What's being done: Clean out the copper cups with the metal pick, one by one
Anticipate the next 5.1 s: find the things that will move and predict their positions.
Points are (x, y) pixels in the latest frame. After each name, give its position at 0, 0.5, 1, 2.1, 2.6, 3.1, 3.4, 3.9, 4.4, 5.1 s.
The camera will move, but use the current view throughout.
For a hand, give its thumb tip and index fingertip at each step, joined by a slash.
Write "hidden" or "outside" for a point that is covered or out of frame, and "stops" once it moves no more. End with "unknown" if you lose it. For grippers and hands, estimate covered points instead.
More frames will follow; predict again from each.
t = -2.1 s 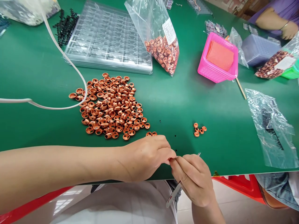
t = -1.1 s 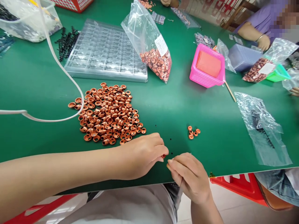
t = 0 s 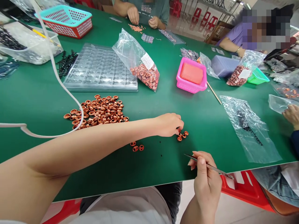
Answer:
metal tweezers: (209, 166) (205, 168) (185, 150) (181, 155) (182, 157) (179, 156) (180, 156) (180, 156) (179, 155) (181, 168)
copper cup: (179, 129) (153, 138) (152, 150) hidden (150, 145) (150, 143) (150, 143) (149, 143) (149, 143) (153, 146)
left hand: (178, 132)/(180, 131) (151, 140)/(156, 139) (152, 150)/(155, 152) (150, 152)/(154, 153) (149, 146)/(152, 147) (149, 143)/(153, 144) (149, 143)/(153, 145) (146, 145)/(156, 142) (149, 143)/(150, 144) (152, 147)/(155, 149)
right hand: (200, 159)/(193, 155) (190, 164)/(189, 157) (173, 148)/(174, 145) (170, 153)/(168, 148) (171, 155)/(170, 150) (169, 155)/(167, 148) (170, 154)/(168, 149) (169, 154)/(168, 149) (169, 154)/(168, 150) (170, 162)/(169, 158)

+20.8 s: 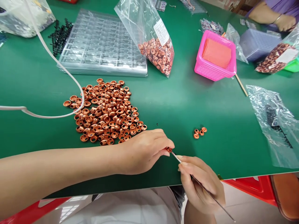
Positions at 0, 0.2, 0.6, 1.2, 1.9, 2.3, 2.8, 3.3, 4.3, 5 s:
metal tweezers: (203, 186) (206, 183) (227, 199) (184, 196) (181, 200) (179, 187) (240, 180) (239, 176) (218, 156) (179, 179)
copper cup: (169, 149) (171, 149) (171, 152) (172, 164) (170, 166) (169, 160) (170, 157) (170, 156) hidden hidden
copper cup: (196, 136) (196, 136) (196, 136) (196, 136) (196, 136) (196, 136) (196, 136) (196, 136) (196, 136) (172, 156)
left hand: (168, 149)/(174, 152) (169, 149)/(176, 151) (170, 151)/(177, 154) (170, 164)/(176, 163) (170, 168)/(176, 170) (169, 160)/(173, 165) (169, 158)/(173, 162) (168, 157)/(172, 162) (165, 145)/(170, 144) (170, 161)/(177, 159)
right hand: (185, 169)/(185, 167) (186, 168)/(188, 165) (217, 186)/(205, 174) (181, 175)/(172, 165) (178, 178)/(167, 170) (174, 168)/(170, 168) (218, 160)/(217, 157) (221, 160)/(218, 154) (203, 146)/(201, 141) (173, 164)/(172, 162)

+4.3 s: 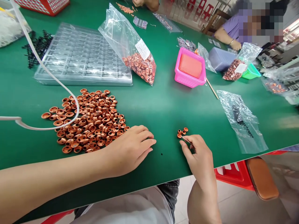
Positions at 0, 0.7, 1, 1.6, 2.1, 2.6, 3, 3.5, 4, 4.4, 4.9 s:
metal tweezers: (196, 149) (165, 174) (162, 176) (200, 157) (192, 160) (188, 157) (189, 158) (188, 160) (189, 161) (190, 162) (189, 165)
copper cup: (179, 136) (158, 156) (151, 157) (152, 157) hidden hidden hidden hidden (152, 154) (153, 151) (154, 150)
left hand: (151, 146)/(156, 145) (155, 159)/(162, 157) (153, 165)/(156, 164) (152, 160)/(154, 160) (153, 169)/(150, 170) (153, 167)/(151, 170) (153, 167)/(151, 170) (152, 163)/(153, 166) (152, 156)/(155, 157) (151, 154)/(156, 154) (151, 153)/(156, 154)
right hand: (184, 142)/(183, 139) (160, 162)/(158, 160) (156, 167)/(153, 164) (190, 156)/(183, 149) (180, 159)/(178, 154) (178, 156)/(176, 153) (178, 157)/(176, 154) (177, 158)/(176, 156) (178, 159)/(177, 155) (177, 160)/(176, 154) (176, 162)/(176, 158)

